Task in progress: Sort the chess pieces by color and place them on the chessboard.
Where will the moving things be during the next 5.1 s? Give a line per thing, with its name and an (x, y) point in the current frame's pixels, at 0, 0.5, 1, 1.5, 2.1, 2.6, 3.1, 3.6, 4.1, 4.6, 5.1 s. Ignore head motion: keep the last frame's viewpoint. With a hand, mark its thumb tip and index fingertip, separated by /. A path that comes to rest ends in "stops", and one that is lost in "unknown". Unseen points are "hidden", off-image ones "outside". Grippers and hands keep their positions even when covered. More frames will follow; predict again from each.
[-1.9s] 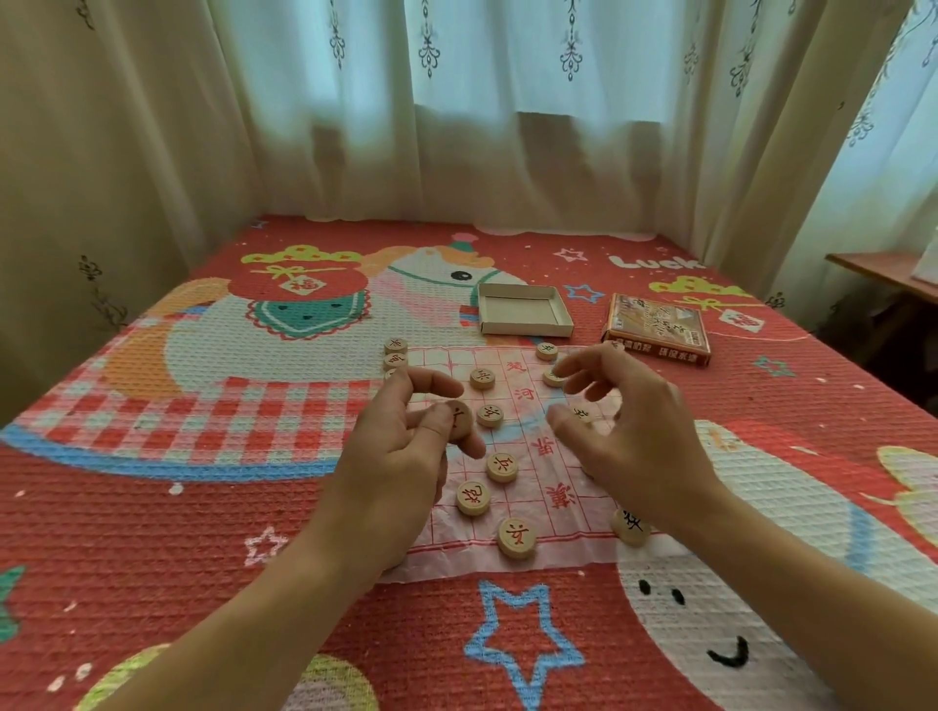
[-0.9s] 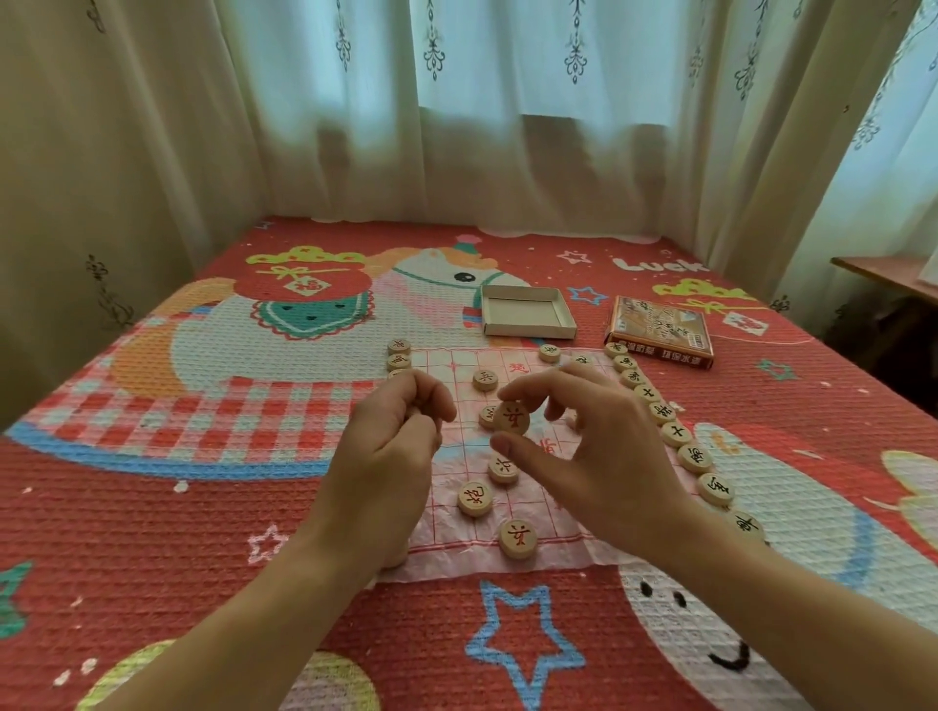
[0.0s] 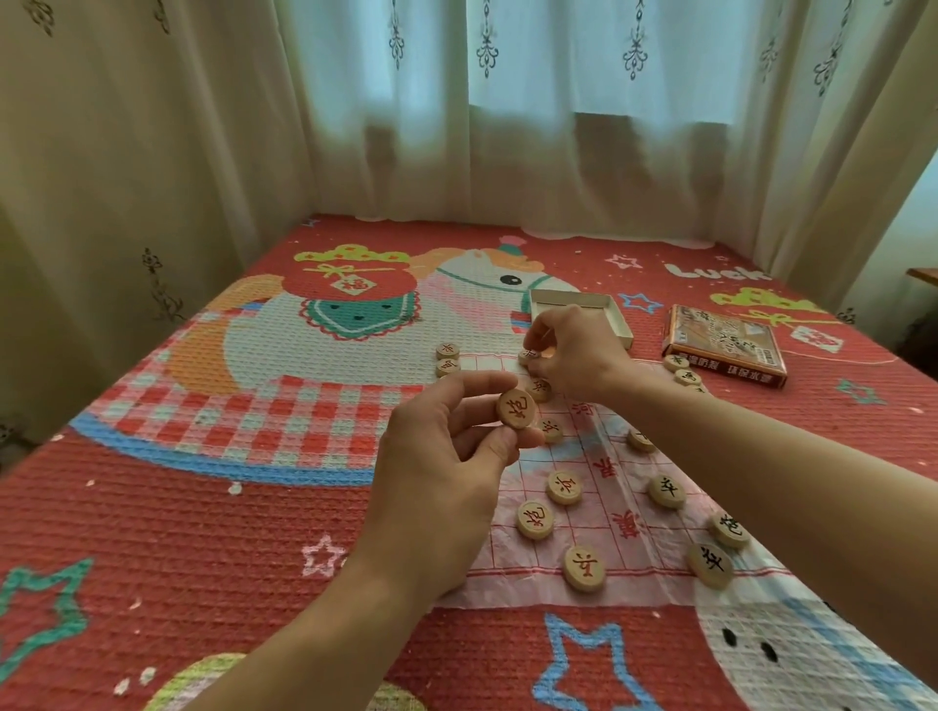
round wooden chess piece, red cannon (炮): (516, 409) (535, 411) (576, 437) (603, 450) (602, 439) (537, 379) (508, 367) stops
left hand: (514, 431)/(525, 390) (535, 439)/(529, 391) (570, 460)/(562, 415) (590, 473)/(582, 430) (580, 475)/(582, 425) (489, 418)/(507, 390) (460, 402)/(475, 384) (481, 409)/(498, 390) (512, 416)/(523, 408) (559, 430)/(553, 428) (555, 427)/(554, 429)
right hand: (526, 360)/(527, 347) (552, 354)/(543, 339) (577, 441)/(588, 417) (565, 468)/(580, 439) (566, 463)/(576, 435) (521, 394)/(528, 372) (497, 366)/(502, 355) (494, 367)/(498, 342) (554, 442)/(554, 419) (567, 480)/(567, 452) (581, 375)/(583, 353)

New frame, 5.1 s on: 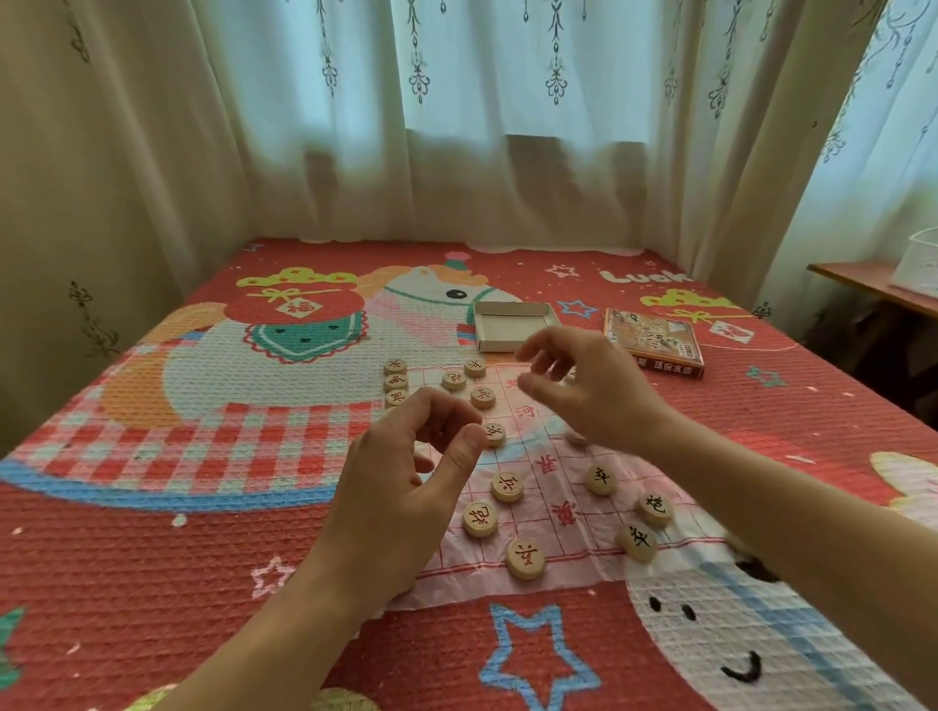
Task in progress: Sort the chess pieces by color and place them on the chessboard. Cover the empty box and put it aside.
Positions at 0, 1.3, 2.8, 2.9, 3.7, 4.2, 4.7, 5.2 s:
plain cardboard box tray: (517, 324) (507, 316) (498, 389) (496, 392) (476, 398) (474, 398) (471, 396) (476, 403)
left hand: (484, 429)/(485, 431) (465, 422)/(478, 427) (433, 407)/(446, 375) (426, 406)/(452, 382) (397, 388)/(449, 373) stops
right hand: (517, 380)/(517, 359) (556, 342)/(552, 340) (584, 412)/(577, 381) (583, 414)/(577, 383) (589, 359)/(583, 348) (621, 342)/(639, 335) (629, 319)/(665, 315) (589, 338)/(655, 311)

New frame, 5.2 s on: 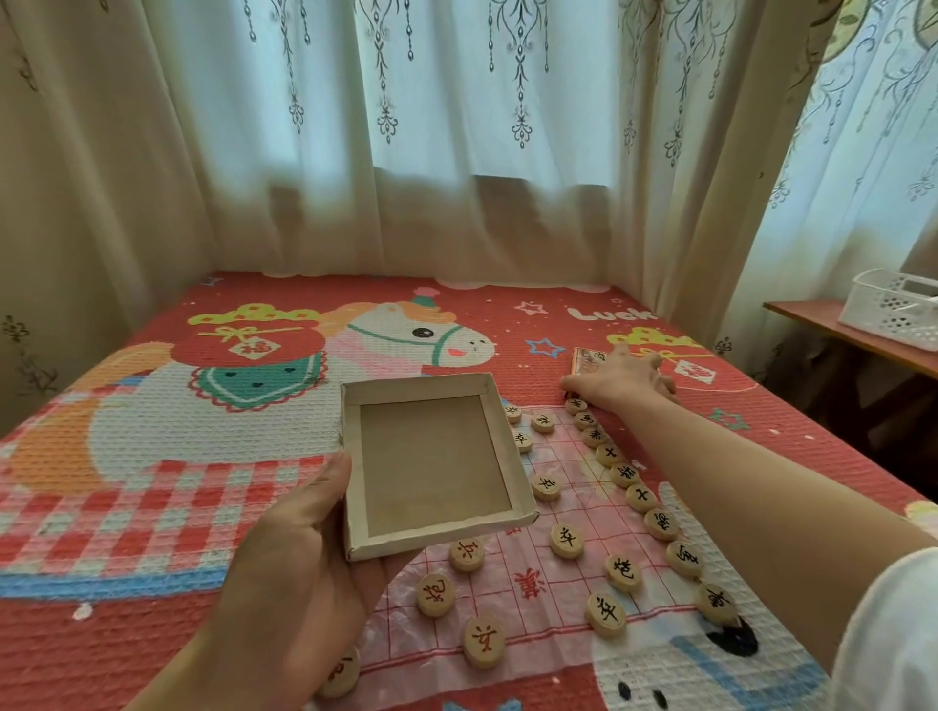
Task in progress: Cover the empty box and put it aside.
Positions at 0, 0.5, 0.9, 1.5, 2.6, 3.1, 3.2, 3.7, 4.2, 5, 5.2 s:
plain cardboard box tray: (432, 463) (424, 465) (416, 465) (404, 466) (447, 549) hidden hidden hidden hidden hidden hidden
orange printed Chinese Chess box lid: (616, 377) (599, 363) (606, 405) (609, 444) (488, 547) (487, 555) (483, 544) (482, 505) (512, 491) (497, 489) (451, 456)
left hand: (346, 445)/(403, 432) (340, 446)/(398, 433) (332, 439)/(391, 428) (325, 438)/(387, 426) (387, 446)/(468, 528) (517, 543)/(455, 519) unknown
right hand: (556, 381)/(620, 353) (553, 374)/(600, 337) (548, 434)/(583, 375) (555, 493)/(575, 413) (520, 650)/(485, 499) (520, 652)/(476, 499) (520, 637)/(481, 490) (524, 519)/(525, 442) (549, 484)/(543, 422) (564, 463)/(546, 407) (566, 456)/(548, 408)

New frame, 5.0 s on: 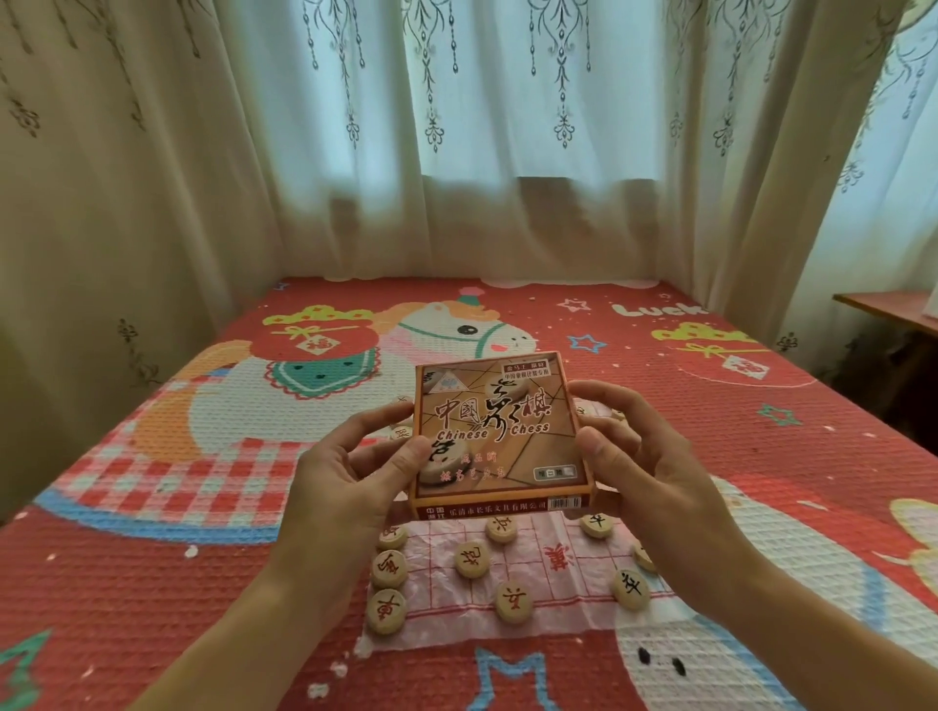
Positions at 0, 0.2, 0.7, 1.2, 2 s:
orange printed Chinese Chess box lid: (498, 434) (477, 420) (329, 426) (295, 450) (309, 449)
left hand: (426, 448)/(420, 407) (404, 436)/(402, 404) (251, 440)/(255, 412) (226, 454)/(230, 429) (254, 433)/(253, 432)
right hand: (585, 441)/(571, 391) (588, 435)/(574, 392) (587, 464)/(560, 402) (587, 473)/(553, 409) (586, 459)/(561, 410)

